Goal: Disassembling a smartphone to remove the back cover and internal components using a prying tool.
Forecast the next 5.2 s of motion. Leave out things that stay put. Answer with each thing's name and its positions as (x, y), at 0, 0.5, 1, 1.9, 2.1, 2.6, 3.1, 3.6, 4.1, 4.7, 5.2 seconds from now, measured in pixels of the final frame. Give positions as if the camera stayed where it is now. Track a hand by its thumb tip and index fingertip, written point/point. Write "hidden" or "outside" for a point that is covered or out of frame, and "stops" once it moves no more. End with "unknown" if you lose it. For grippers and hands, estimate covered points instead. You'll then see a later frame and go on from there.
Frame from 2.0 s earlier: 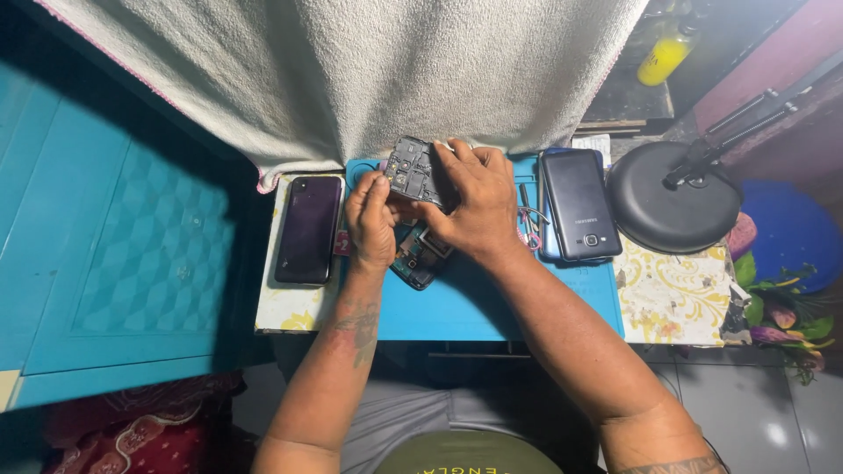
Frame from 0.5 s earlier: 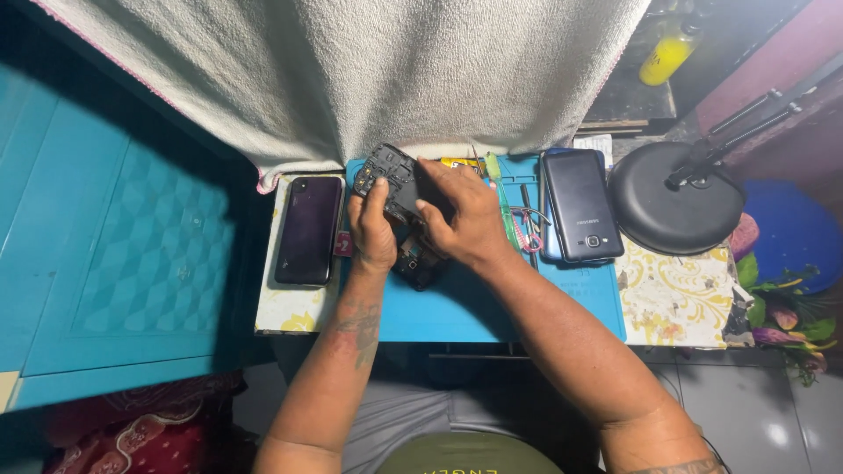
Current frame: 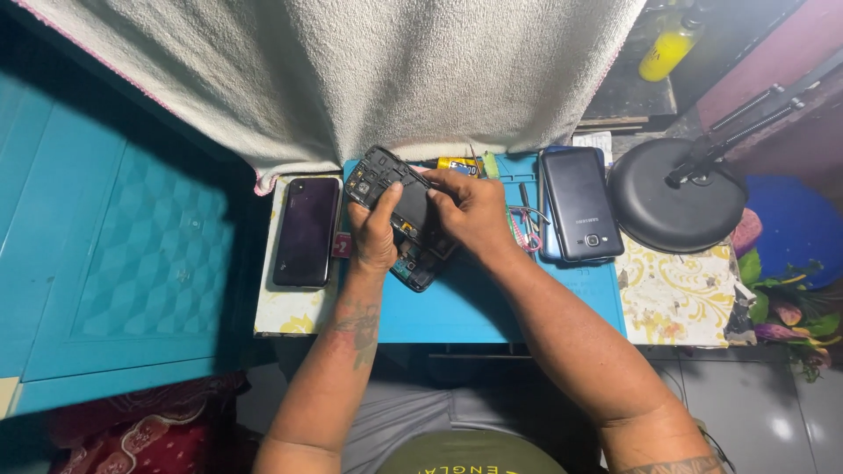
black phone inner frame: (394, 192) (391, 191) (397, 197) (393, 198) (393, 197) (394, 197) (386, 190) (414, 146) (399, 182) (404, 146) (404, 144)
left hand: (403, 184)/(390, 164) (408, 184)/(377, 153) (405, 185)/(373, 137) (394, 189)/(368, 140) (394, 188)/(370, 140) (395, 189)/(369, 140) (389, 177)/(361, 136) (402, 181)/(401, 176) (404, 182)/(402, 174) (402, 187)/(398, 185) (405, 186)/(400, 184)
right hand: (432, 190)/(422, 172) (429, 192)/(420, 184) (433, 209)/(416, 190) (428, 223)/(408, 190) (428, 224)/(406, 188) (430, 221)/(409, 186) (428, 225)/(408, 181) (444, 191)/(436, 152) (445, 186)/(439, 172) (445, 181)/(439, 161) (443, 182)/(439, 162)

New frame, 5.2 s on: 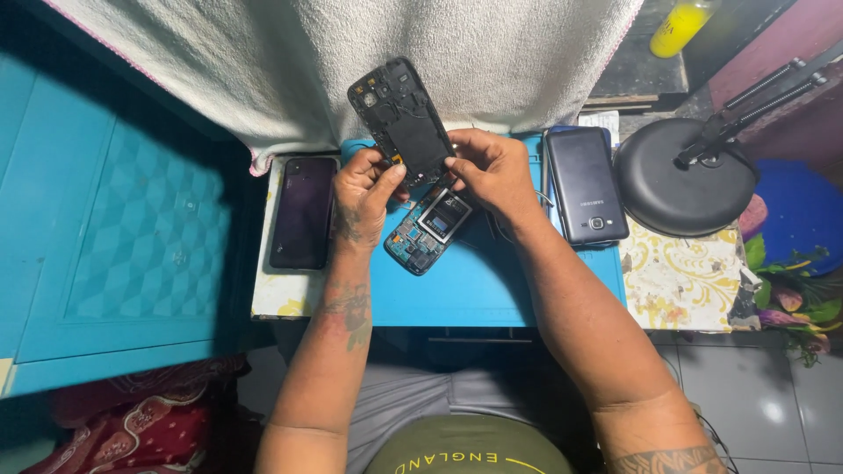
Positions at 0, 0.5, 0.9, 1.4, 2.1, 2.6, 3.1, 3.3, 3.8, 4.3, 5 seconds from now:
black phone inner frame: (403, 121) (406, 143) (405, 147) (403, 135) (400, 139) (401, 144) (405, 149) stops
left hand: (404, 166)/(398, 163) (402, 166)/(399, 161) (399, 164)/(396, 157) (399, 161)/(394, 166) (389, 162)/(389, 167) (376, 156)/(377, 175) (381, 157)/(379, 179) (382, 156)/(381, 181) (383, 156)/(381, 180) stops
right hand: (443, 161)/(439, 140) (448, 164)/(445, 156) (454, 159)/(447, 151) (447, 162)/(440, 143) (449, 164)/(441, 145) (442, 177)/(429, 159) (438, 175)/(435, 170) (437, 176)/(435, 175) (439, 176)/(437, 177) (438, 176)/(436, 176) (436, 173)/(432, 170)

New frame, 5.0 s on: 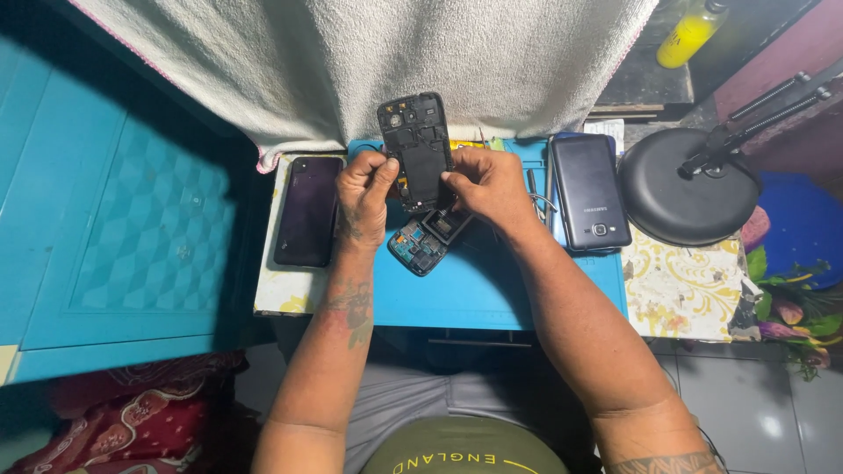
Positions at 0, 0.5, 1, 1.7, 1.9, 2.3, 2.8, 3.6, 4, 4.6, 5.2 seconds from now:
black phone inner frame: (418, 151) (417, 154) (408, 166) (437, 153) (440, 154) (442, 153) (431, 158) (398, 143) (393, 141) (396, 144) (386, 139)
green toothbrush: hidden hidden (511, 204) (511, 204) (511, 204) (511, 204) (511, 204) (511, 204) (511, 204) (512, 218) (524, 192)
left hand: (394, 160)/(393, 176) (392, 159)/(388, 175) (375, 151)/(382, 162) (394, 159)/(399, 148) (400, 160)/(405, 146) (405, 164)/(410, 145) (376, 145)/(407, 155) (346, 149)/(389, 145) (342, 150)/(390, 142) (341, 147)/(383, 144) (329, 154)/(382, 140)
right hand: (443, 175)/(439, 172) (445, 173)/(435, 160) (449, 159)/(454, 125) (413, 208)/(418, 214) (419, 201)/(421, 208) (413, 199)/(416, 203) (389, 231)/(401, 222) (547, 118)/(524, 114) (555, 148)/(538, 138) (505, 180)/(508, 150) (540, 162)/(533, 115)

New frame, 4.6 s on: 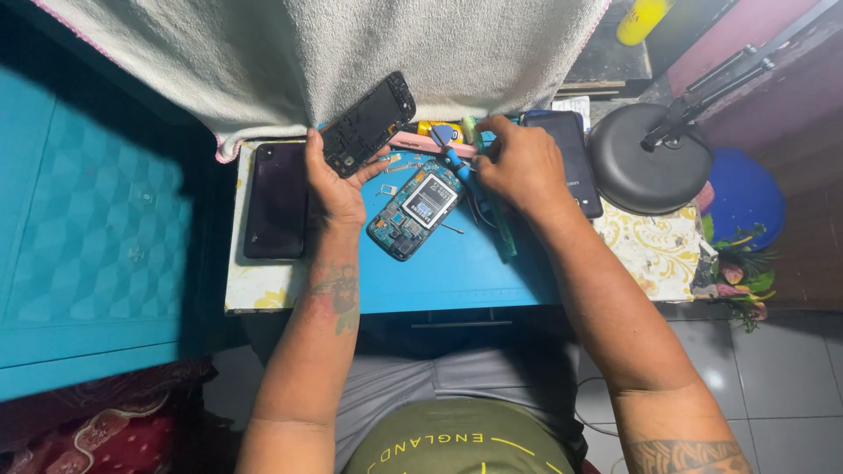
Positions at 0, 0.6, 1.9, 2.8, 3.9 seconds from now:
green toothbrush: (493, 195) (501, 168) (479, 187) stops
right hand: (480, 160)/(481, 130) (513, 139)/(505, 93) (473, 167)/(473, 159) (473, 180)/(471, 162) (515, 145)/(499, 135)

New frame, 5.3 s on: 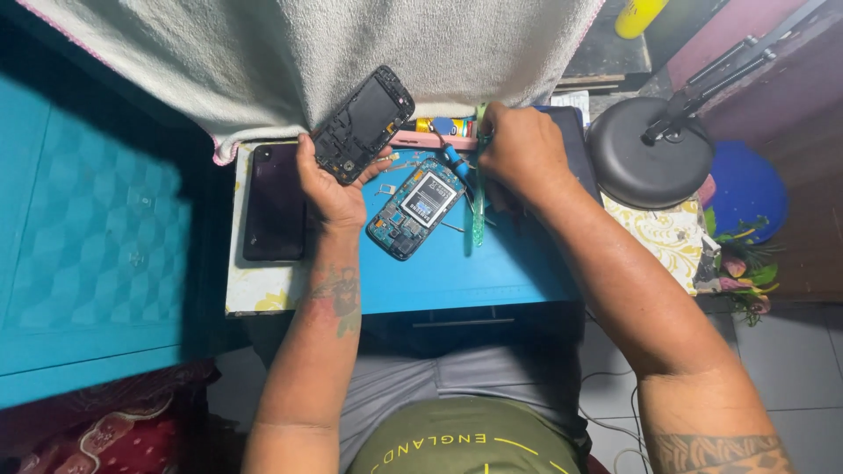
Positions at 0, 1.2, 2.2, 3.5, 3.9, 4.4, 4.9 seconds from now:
black phone inner frame: (364, 125) (391, 135) (387, 148) (390, 161) (391, 144) (377, 156) (375, 164)
thin metal prying tool: hidden (412, 135) (416, 155) (401, 172) (400, 158) (383, 170) (383, 178)
left hand: (300, 133)/(350, 127) (347, 129)/(382, 129) (325, 133)/(361, 128) (339, 133)/(376, 135) (352, 133)/(389, 143) (338, 127)/(377, 104) (324, 125)/(387, 127)
right hand: (481, 151)/(492, 135) (435, 113)/(435, 105) (435, 149)/(427, 142) (417, 163)/(410, 165) (418, 162)/(415, 156) (396, 169)/(405, 177) (398, 173)/(406, 186)

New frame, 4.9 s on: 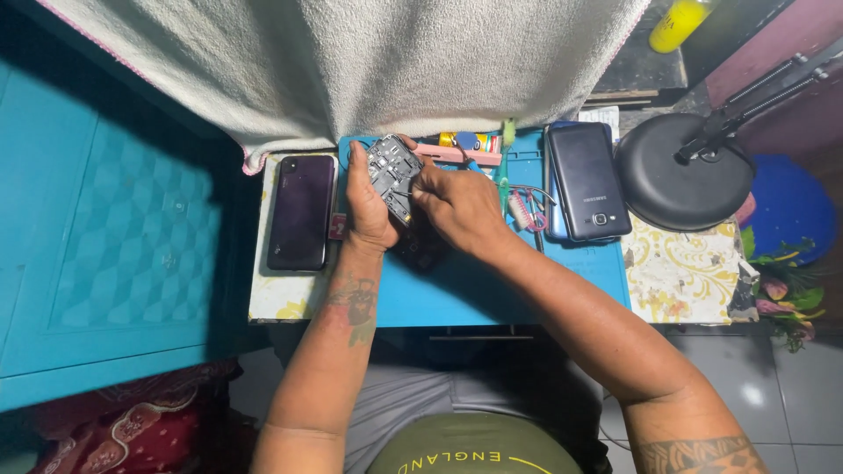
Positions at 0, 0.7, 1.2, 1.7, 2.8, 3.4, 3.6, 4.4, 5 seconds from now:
black phone inner frame: (398, 180) (401, 188) (407, 193) (403, 187) (437, 162) (437, 150) (436, 154) (413, 176) (413, 173)
thin metal prying tool: (406, 194) (408, 200) (412, 213) (424, 195) (473, 126) (481, 125) (466, 138) (435, 154) (422, 158)
left hand: (350, 142)/(411, 143) (328, 149)/(417, 140) (344, 141)/(426, 142) (333, 148)/(416, 139) (381, 152)/(413, 135) (395, 151)/(422, 125) (409, 167)/(417, 125) (365, 145)/(393, 110) (377, 151)/(404, 121)
right hand: (420, 189)/(428, 202) (423, 199)/(423, 204) (426, 205)/(427, 217) (435, 193)/(436, 202) (482, 138)/(478, 146) (486, 134)/(487, 136) (474, 141)/(474, 141) (445, 155)/(445, 156) (438, 162)/(435, 164)

